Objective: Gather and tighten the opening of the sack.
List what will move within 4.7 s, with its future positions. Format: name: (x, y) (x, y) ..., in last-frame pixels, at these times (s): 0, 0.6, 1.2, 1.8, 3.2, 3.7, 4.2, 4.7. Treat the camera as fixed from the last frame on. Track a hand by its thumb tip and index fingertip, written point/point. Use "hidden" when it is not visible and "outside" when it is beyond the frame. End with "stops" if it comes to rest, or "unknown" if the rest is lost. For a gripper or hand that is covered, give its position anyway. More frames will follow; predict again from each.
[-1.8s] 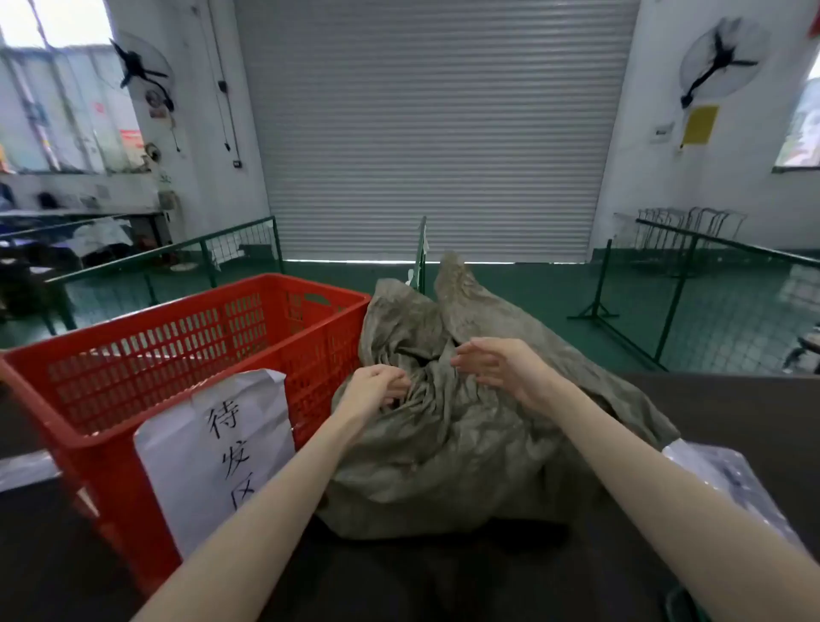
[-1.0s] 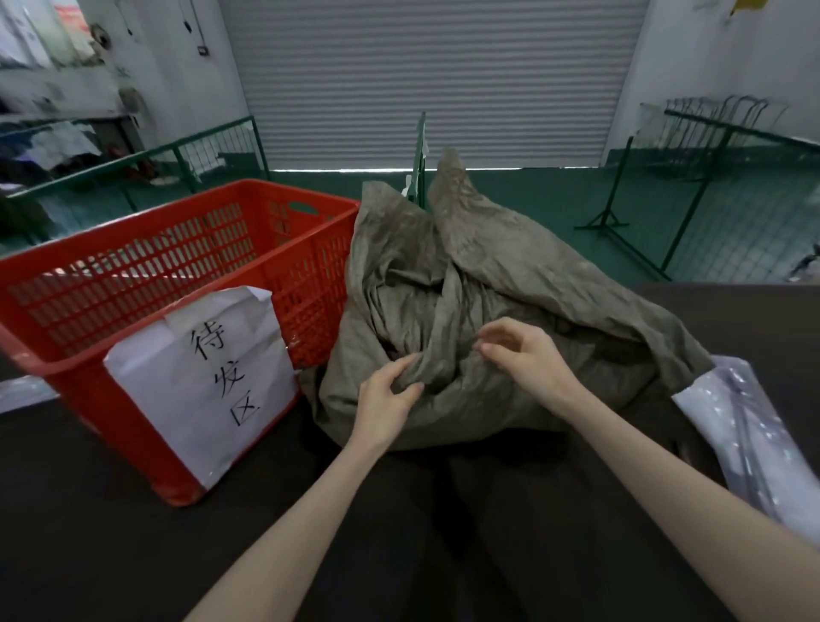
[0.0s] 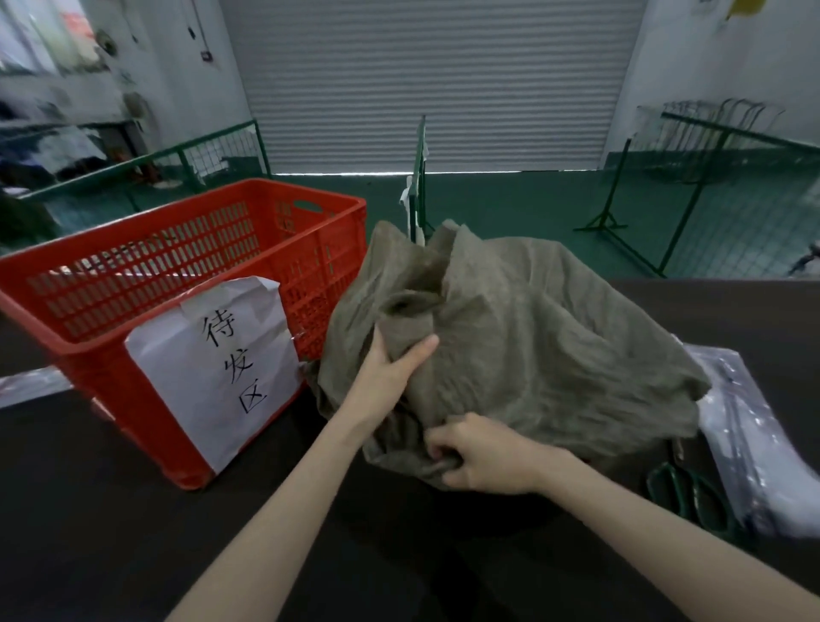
grey-green woven sack: (500, 346) (499, 377) (478, 398) (483, 402) (487, 393) (486, 399) (479, 394) (478, 397)
left hand: (433, 343)/(417, 309) (425, 429)/(452, 431) (460, 523)/(475, 489) (440, 427)/(404, 434) (461, 419)/(476, 438) (446, 416)/(445, 414) (484, 415)/(479, 420) (477, 425)/(482, 422)
right hand: (441, 476)/(443, 461) (476, 395)/(476, 387) (499, 461)/(495, 463) (512, 492)/(484, 468) (444, 486)/(438, 437) (494, 460)/(502, 452) (490, 462)/(492, 435) (465, 477)/(448, 468)

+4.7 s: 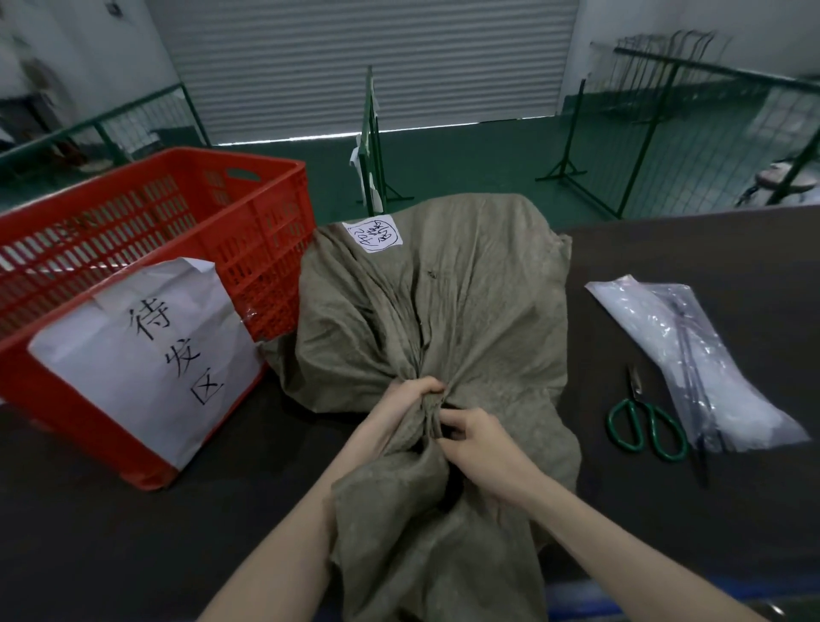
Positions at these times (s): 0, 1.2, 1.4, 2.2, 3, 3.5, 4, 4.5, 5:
left hand: (441, 387)/(445, 383) (455, 397)/(463, 400) (451, 403)/(459, 397) (448, 393)/(450, 398) (457, 411)/(467, 407) (461, 411)/(466, 408) (465, 406)/(450, 411) (451, 415)/(454, 414) (483, 390)/(471, 376)
right hand: (428, 441)/(412, 435) (429, 443)/(422, 435) (455, 425)/(438, 425) (466, 424)/(460, 416) (468, 414)/(468, 402) (458, 425)/(449, 442) (469, 436)/(470, 447) (456, 462)/(455, 442) (501, 410)/(498, 421)

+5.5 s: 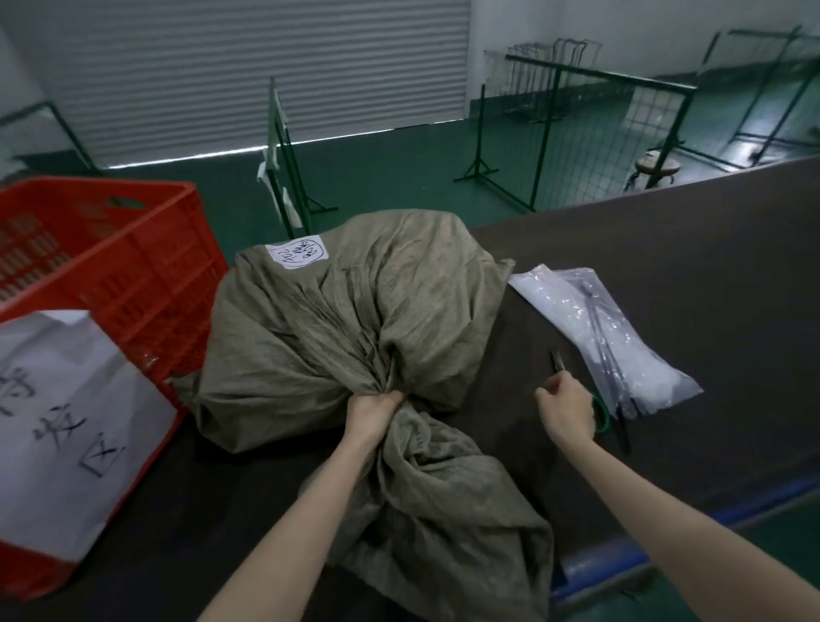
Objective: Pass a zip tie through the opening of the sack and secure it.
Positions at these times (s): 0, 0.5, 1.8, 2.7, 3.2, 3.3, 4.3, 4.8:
grey-green woven sack: (372, 365) (384, 352) (374, 365) (378, 364) (369, 365) (367, 366) (373, 369) (373, 369)
black zip tie: hidden (630, 417) (536, 341) (596, 430) (458, 405) (456, 407) (466, 410) (471, 367)
clear plastic bag of black zip ties: (605, 340) (605, 340) (602, 318) (587, 333) stops
left hand: (402, 394)/(401, 389) (424, 380)/(417, 371) (433, 404)/(430, 404) (426, 401)/(422, 398) (354, 389)/(392, 390) (340, 407)/(370, 399) (294, 422)/(298, 421) (303, 375)/(317, 374)
right hand: (541, 393)/(545, 392) (613, 431)/(639, 431) (544, 344)/(540, 342) (453, 403)/(456, 410) (454, 416)/(444, 422) (447, 418)/(437, 420) (469, 411)/(474, 413) (483, 362)/(479, 356)

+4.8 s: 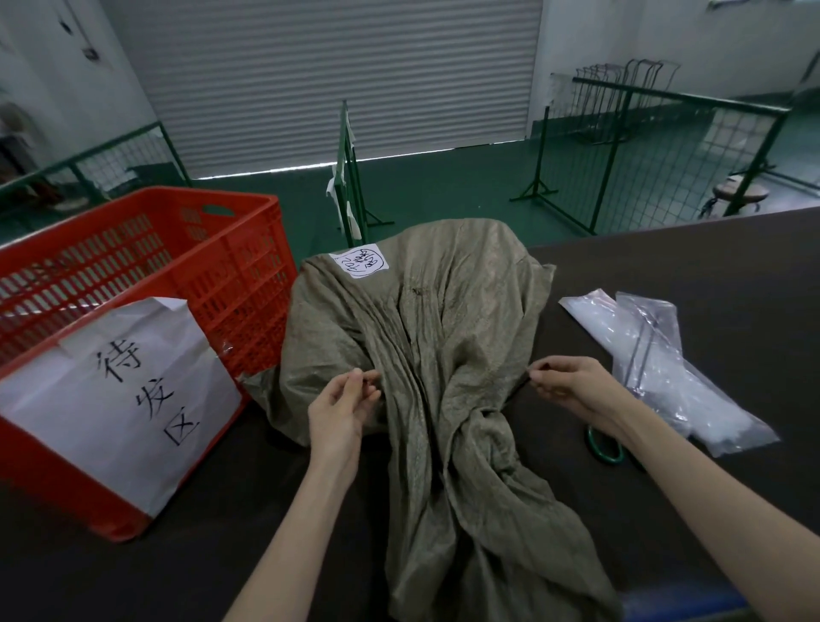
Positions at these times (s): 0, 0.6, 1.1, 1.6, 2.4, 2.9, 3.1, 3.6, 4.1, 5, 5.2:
grey-green woven sack: (423, 372) (421, 348) (420, 341) stops
black zip tie: (519, 383) (449, 335) (450, 309) (435, 324) (431, 333) (432, 331) (431, 332) (430, 335) (432, 335) (426, 342) (426, 343)
left hand: (358, 374)/(372, 374) (424, 336)/(423, 327) (417, 331)/(430, 332) (410, 338)/(411, 326) (417, 335)/(415, 330) stops
right hand: (531, 380)/(527, 374) (457, 329)/(450, 330) (457, 316)/(438, 301) (444, 330)/(448, 324) (436, 338)/(441, 334) (440, 333)/(445, 328) (439, 334)/(444, 330) (436, 338)/(439, 335) (441, 337)/(444, 332) (429, 348)/(433, 345) (428, 349)/(442, 338)

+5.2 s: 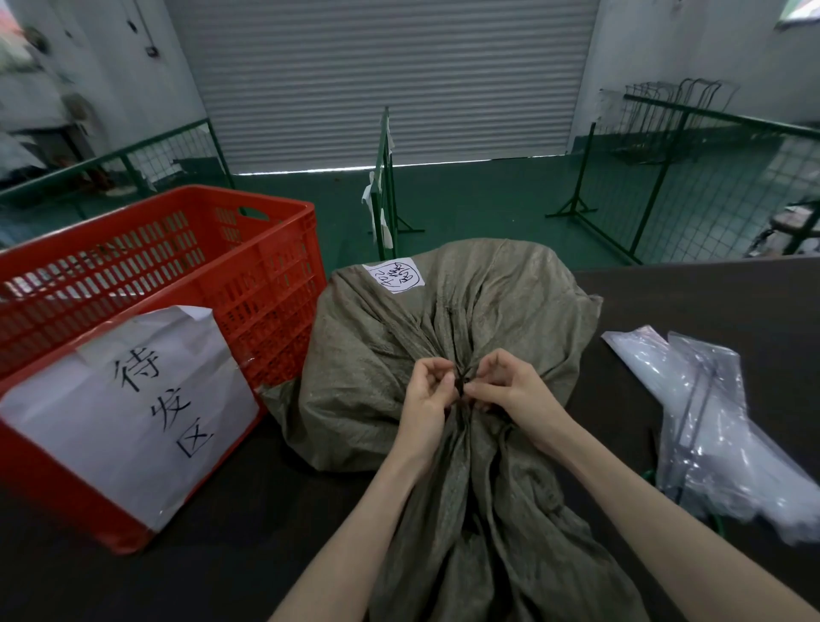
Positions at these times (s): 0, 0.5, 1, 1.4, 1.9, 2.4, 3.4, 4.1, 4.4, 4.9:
grey-green woven sack: (451, 378) (453, 379) (453, 375) (453, 374) (453, 374) (453, 372) (452, 374) (453, 393) stops
black zip tie: (461, 381) (469, 377) (479, 376) (488, 373) (489, 372) (492, 352) (479, 355) (473, 416) (452, 422) (437, 418)
left hand: (450, 376)/(453, 368) (465, 380)/(462, 376) (468, 398)/(468, 399) (476, 398)/(472, 400) (477, 400)/(470, 401) (476, 405)/(469, 405) (475, 415)/(466, 416) (471, 419)/(475, 426) (464, 427)/(470, 429) (462, 428)/(467, 433)
right hand: (463, 389)/(480, 378) (470, 361)/(478, 380) (506, 321)/(510, 346) (495, 326)/(517, 365) (491, 339)/(511, 375) (499, 297)/(525, 345) (470, 324)/(508, 356) (551, 411)/(557, 422) (615, 441)/(615, 447) (649, 511)/(675, 502)

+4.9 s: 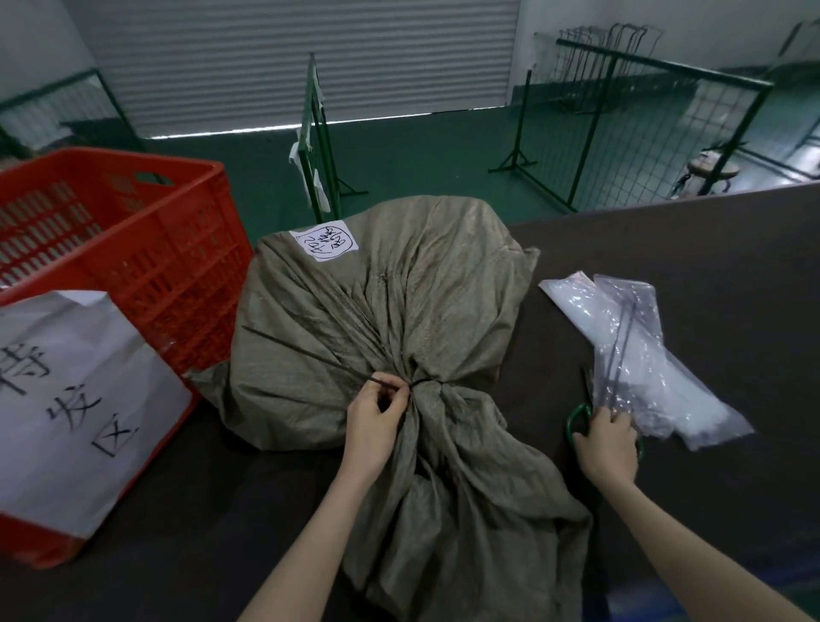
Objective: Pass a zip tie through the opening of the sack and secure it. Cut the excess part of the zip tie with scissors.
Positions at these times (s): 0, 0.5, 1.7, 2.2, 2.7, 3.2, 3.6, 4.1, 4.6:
black zip tie: (378, 381) (371, 381) (359, 378) (344, 381) (323, 368) (315, 353) (315, 354) (309, 373) (298, 394)
green-handled scissors: (589, 413) (589, 413) (658, 449) (631, 448) (534, 397) (438, 476) (424, 467) (420, 469) (420, 487)
clear plastic bag of black zip ties: (628, 353) (633, 356) (648, 364) stops
left hand: (403, 388)/(408, 392) (403, 389)/(407, 392) (402, 389)/(408, 394) (391, 385)/(397, 392) (358, 371)/(370, 372) (335, 351)/(349, 353) (338, 349)/(356, 353) (332, 368)/(346, 371) (319, 387)/(334, 394)
right hand: (581, 440)/(602, 429) (588, 446)/(609, 435) (586, 444)/(607, 429) (564, 432)/(584, 408) (471, 365)/(487, 358) (444, 426)/(390, 456) (438, 398)/(379, 457) (428, 399)/(385, 448) (413, 429)/(399, 463)

